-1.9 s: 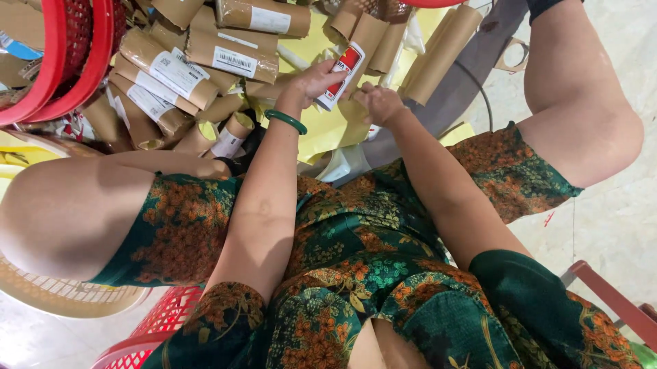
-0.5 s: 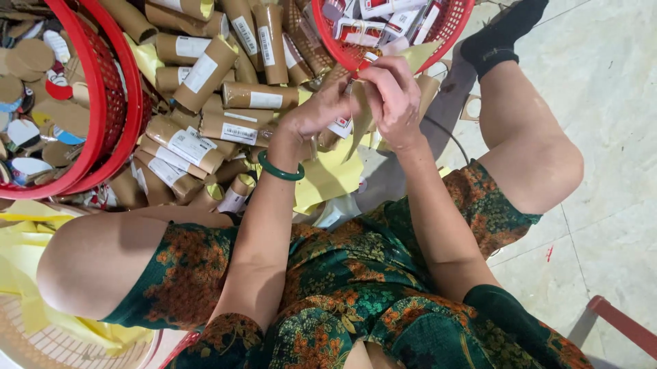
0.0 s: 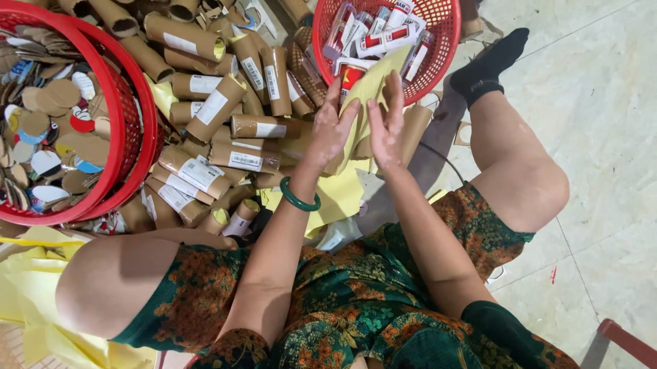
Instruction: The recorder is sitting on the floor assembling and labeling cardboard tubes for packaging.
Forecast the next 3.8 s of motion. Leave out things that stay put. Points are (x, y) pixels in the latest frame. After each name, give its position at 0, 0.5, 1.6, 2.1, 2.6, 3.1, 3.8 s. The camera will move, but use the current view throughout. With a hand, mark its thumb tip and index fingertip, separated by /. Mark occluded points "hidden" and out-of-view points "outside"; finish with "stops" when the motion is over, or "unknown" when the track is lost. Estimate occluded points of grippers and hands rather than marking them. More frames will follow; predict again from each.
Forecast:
yellow paper sheet: (368, 94) (339, 90) (344, 71) (343, 77) (370, 94) (363, 84) (371, 121)
left hand: (360, 106)/(338, 77) (356, 103)/(350, 90) (365, 106)/(356, 91) (352, 102)/(347, 88) (348, 101)/(347, 85) (365, 107)/(350, 89) (360, 131)/(356, 105)
right hand: (371, 100)/(396, 72) (369, 102)/(382, 84) (379, 107)/(375, 92) (365, 110)/(372, 85) (364, 111)/(375, 87) (377, 106)/(362, 95) (389, 110)/(373, 104)

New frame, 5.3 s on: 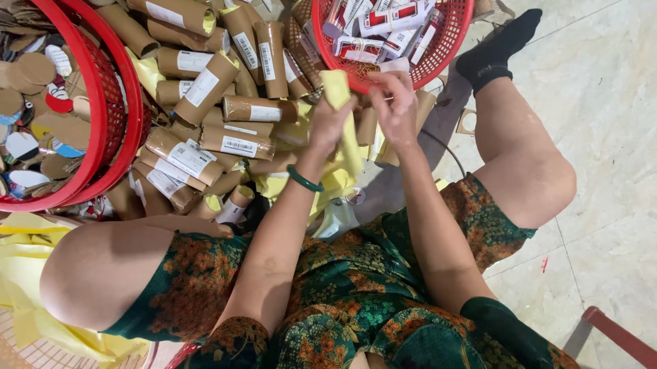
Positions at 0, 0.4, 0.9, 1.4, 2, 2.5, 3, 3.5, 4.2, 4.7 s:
yellow paper sheet: (342, 115) (356, 111) (424, 83) (412, 92) (355, 119) (355, 115) (356, 115) (344, 128) hidden hidden
brown cardboard tube: hidden hidden (350, 110) (355, 117) (352, 121) (358, 117) (364, 117) (359, 127) (334, 81) (315, 93)
white shipping label: (394, 67) (394, 67) (394, 67) (394, 67) (394, 67) (394, 67) (394, 67) (394, 67) (393, 64) (339, 86)
left hand: (354, 104)/(343, 91) (325, 81)/(351, 85) (344, 122)/(332, 111) (350, 147)/(336, 119) (360, 133)/(344, 105) (353, 121)/(346, 100) (351, 120)/(357, 105) (336, 126)/(348, 113) (332, 131)/(338, 111) (348, 89)/(344, 77)
right hand: (376, 84)/(369, 78) (336, 121)/(344, 88) (401, 89)/(409, 75) (390, 99)/(398, 85) (360, 134)/(360, 108) (360, 122)/(366, 122) (362, 118)/(373, 108) (380, 92)/(385, 90) (389, 86)/(388, 80) (375, 93)/(364, 93)

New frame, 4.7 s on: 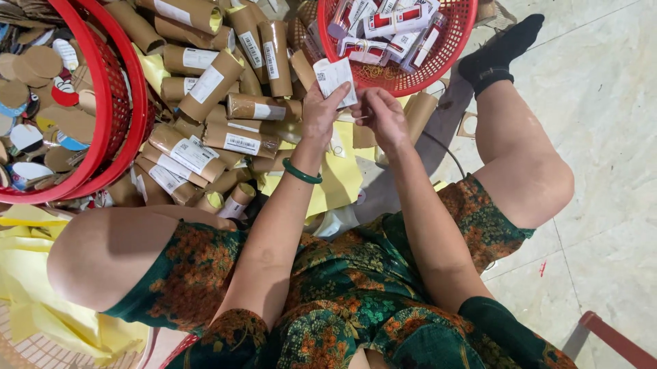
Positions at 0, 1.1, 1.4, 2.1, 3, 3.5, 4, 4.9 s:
white shipping label: (336, 82) (358, 108) (370, 86) (375, 83) (376, 82) (317, 68) (353, 80) (357, 82)
left hand: (346, 85)/(342, 74) (360, 98)/(360, 93) (356, 96)/(354, 95) (355, 99)/(357, 98) (354, 94)/(355, 96) (299, 75)/(300, 73) (343, 84)/(346, 83) (311, 77)/(312, 76)
right hand: (372, 91)/(361, 90) (364, 97)/(364, 99) (363, 99)/(364, 101) (364, 100)/(368, 100) (365, 99)/(367, 97) (399, 98)/(401, 97) (352, 102)/(361, 79) (393, 85)/(392, 87)

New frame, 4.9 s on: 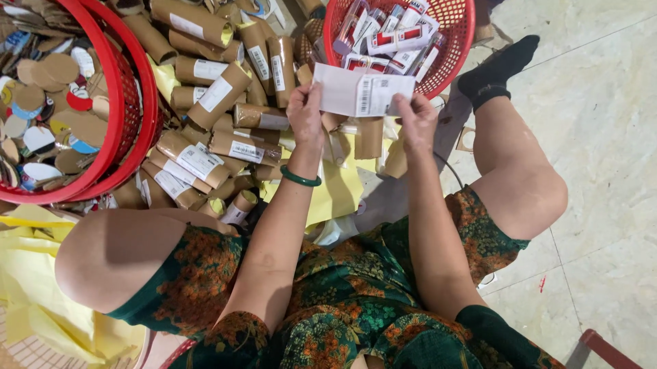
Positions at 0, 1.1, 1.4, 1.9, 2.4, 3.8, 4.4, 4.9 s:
brown cardboard tube: (319, 100) (320, 87) (330, 99) (341, 96) (342, 103) (375, 121) (315, 73) (256, 55)
white shipping label: (362, 92) (377, 96) (364, 100) (362, 100) (360, 103) (369, 124) (317, 79) (256, 55)
left hand: (318, 86)/(318, 86) (337, 102)/(308, 106) (327, 110)/(328, 99) (329, 99)/(336, 90) (338, 100)/(344, 91) (382, 125)/(370, 121) (340, 110)/(332, 99) (316, 111)/(309, 105)
right hand: (397, 96)/(396, 98) (390, 102)/(387, 101) (380, 101)/(377, 98) (378, 100)/(375, 98) (372, 101)/(371, 102) (376, 99)/(396, 86) (408, 82)/(406, 78) (400, 89)/(400, 88)

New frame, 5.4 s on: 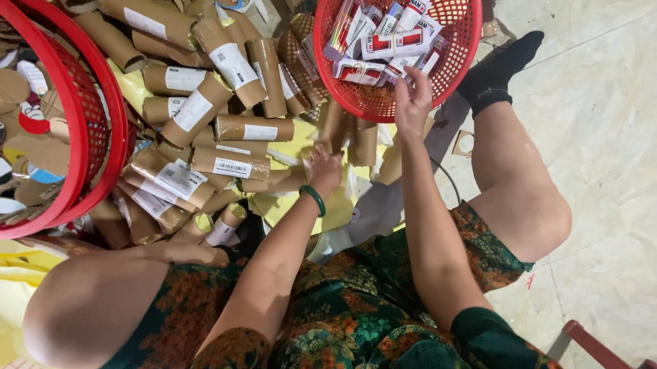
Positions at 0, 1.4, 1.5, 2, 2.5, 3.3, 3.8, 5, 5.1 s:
red and white pen pack: (395, 43) (363, 118) (361, 130) (356, 128) (333, 131) (302, 127) (328, 110) (366, 105) (364, 99)
white shipping label: hidden (390, 128) (386, 141) (375, 142) (398, 104) (382, 109) stops
yellow paper sheet: hidden hidden hidden hidden (345, 185) (343, 167) (323, 128) (328, 108) (328, 106)
left hand: (336, 166)/(338, 159) (367, 123)/(359, 108) (367, 136)/(360, 117) (361, 134)/(360, 123) (346, 143)/(330, 130) (297, 118)/(306, 123) (327, 108)/(333, 102) (360, 135)/(355, 114) (366, 138)/(356, 114)
right hand: (399, 79)/(405, 68) (375, 119)/(384, 113) (382, 111)/(389, 109) (371, 121)/(370, 108) (413, 94)/(416, 84) (349, 144)/(352, 143) (376, 110)/(376, 113) (363, 116)/(369, 101) (368, 113)/(371, 96)

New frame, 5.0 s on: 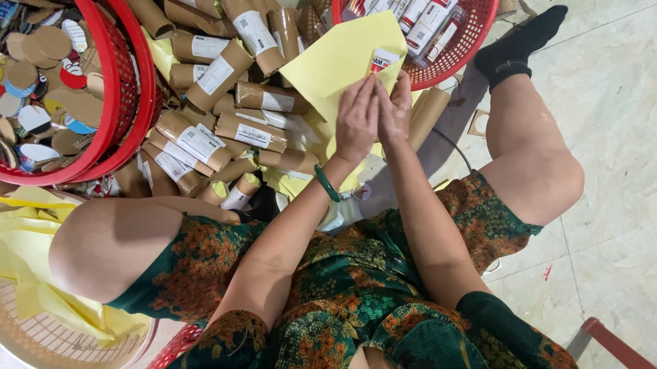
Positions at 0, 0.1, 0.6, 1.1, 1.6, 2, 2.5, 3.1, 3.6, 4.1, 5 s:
yellow paper sheet: (344, 64) (344, 61) (360, 58) (383, 73) (406, 63) (421, 57) (433, 57) (371, 79) (355, 117) (357, 116) (358, 82)
left hand: (374, 97)/(370, 77) (379, 101)/(370, 76) (359, 85)/(357, 72) (343, 73)/(317, 46) (391, 106)/(382, 85) (393, 109)/(386, 103) (403, 112)/(396, 103) (359, 84)/(365, 74) (331, 65)/(361, 62) (289, 53)/(294, 37) (360, 75)/(353, 62)
right hand: (377, 83)/(385, 69) (383, 80)/(387, 64) (370, 86)/(370, 66) (400, 79)/(399, 56) (429, 71)/(413, 58) (441, 67)/(426, 54) (452, 65)/(438, 52) (374, 88)/(381, 62) (371, 121)/(360, 91) (363, 131)/(356, 97) (373, 92)/(366, 72)

